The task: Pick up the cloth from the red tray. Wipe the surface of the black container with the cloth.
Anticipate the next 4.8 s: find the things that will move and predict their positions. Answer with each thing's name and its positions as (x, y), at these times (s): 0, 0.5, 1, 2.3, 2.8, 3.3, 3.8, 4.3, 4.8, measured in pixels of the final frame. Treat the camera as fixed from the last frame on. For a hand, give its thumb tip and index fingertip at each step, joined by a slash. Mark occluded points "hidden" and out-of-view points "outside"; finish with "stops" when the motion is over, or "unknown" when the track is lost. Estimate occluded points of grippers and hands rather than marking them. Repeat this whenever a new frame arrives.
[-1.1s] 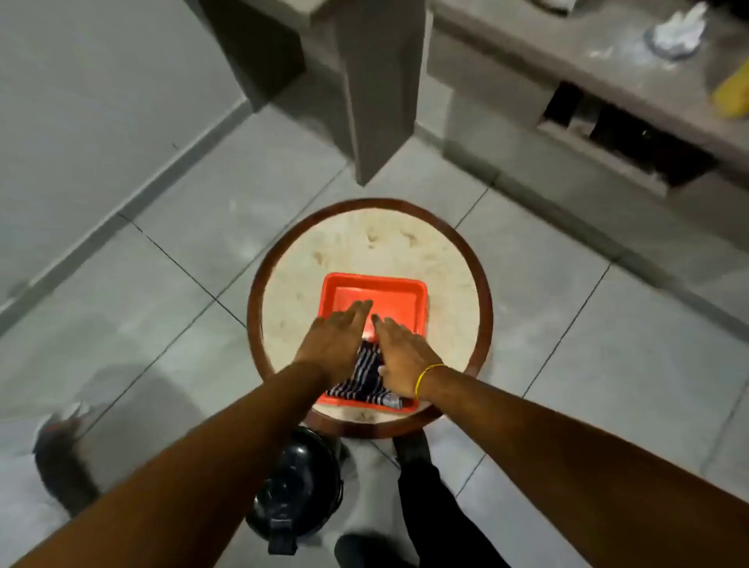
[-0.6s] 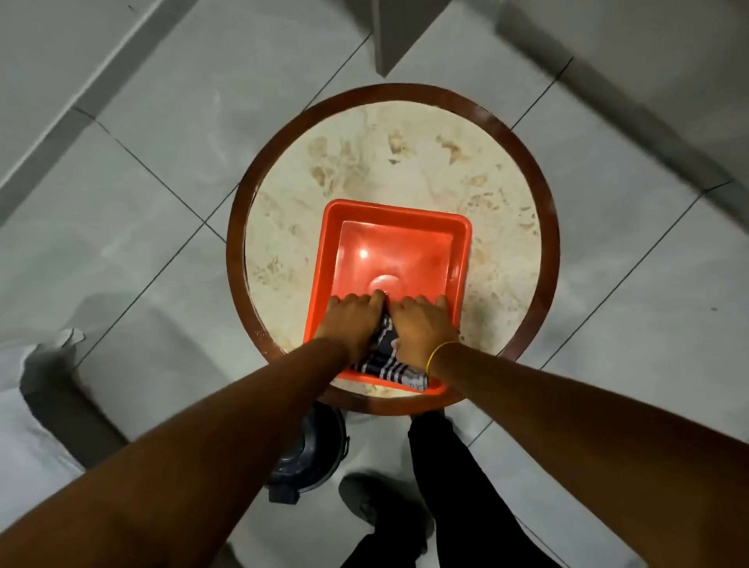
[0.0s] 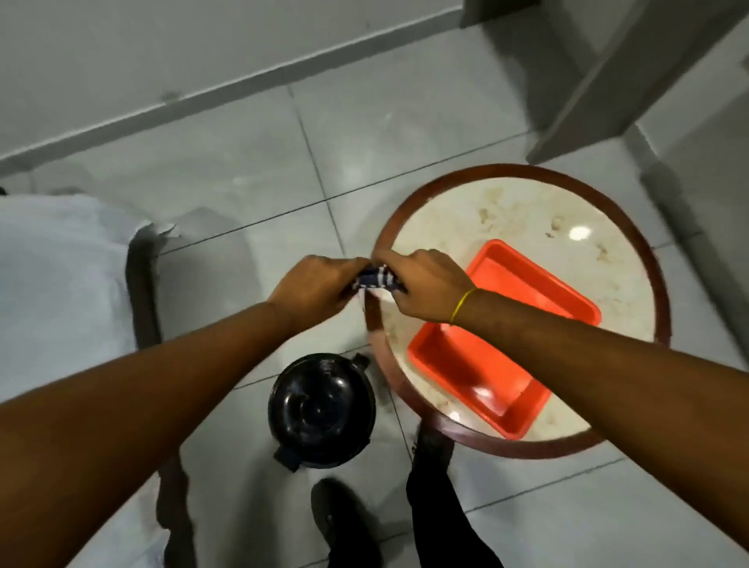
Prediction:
blue and white checkered cloth: (376, 278) (292, 377) (308, 387) (331, 389) (333, 427) (330, 440) (298, 433) (290, 419) (320, 444)
left hand: (354, 286)/(367, 262) (284, 394)/(291, 367) (267, 454)/(288, 456) (266, 450)/(280, 457) (269, 448)/(287, 450) (270, 429)/(276, 431) (265, 429)/(275, 430) (267, 430)/(270, 424) (262, 433)/(269, 427)
right hand: (395, 288)/(380, 264) (316, 382)/(298, 367) (294, 390)/(307, 362) (314, 383)/(339, 364) (320, 420)/(363, 412) (345, 447)/(319, 460) (298, 437)/(271, 424) (285, 425)/(273, 395) (335, 454)/(305, 459)

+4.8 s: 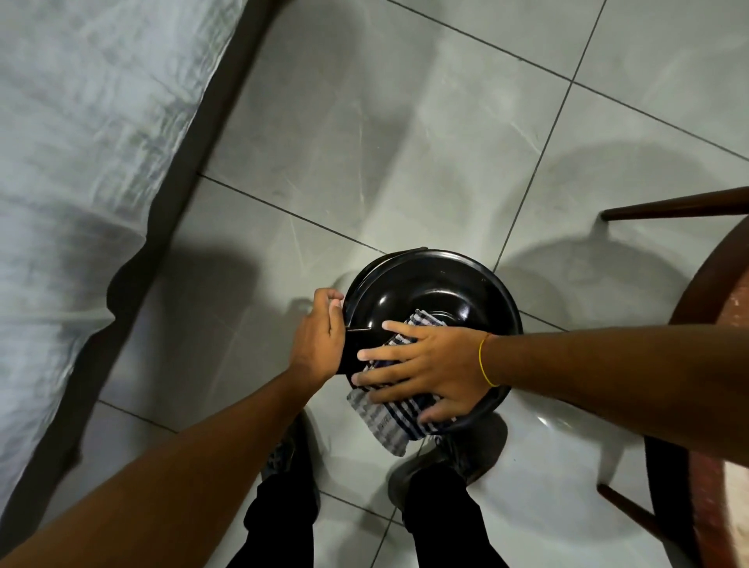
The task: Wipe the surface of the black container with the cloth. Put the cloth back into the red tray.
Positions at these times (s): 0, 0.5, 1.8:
blue and white checkered cloth: (404, 381) (443, 309) (519, 382)
left hand: (333, 299)/(342, 298) (325, 306)/(330, 299) (512, 373)/(528, 356)
right hand: (411, 408)/(364, 380) (432, 302)/(483, 278) (532, 396)/(535, 364)

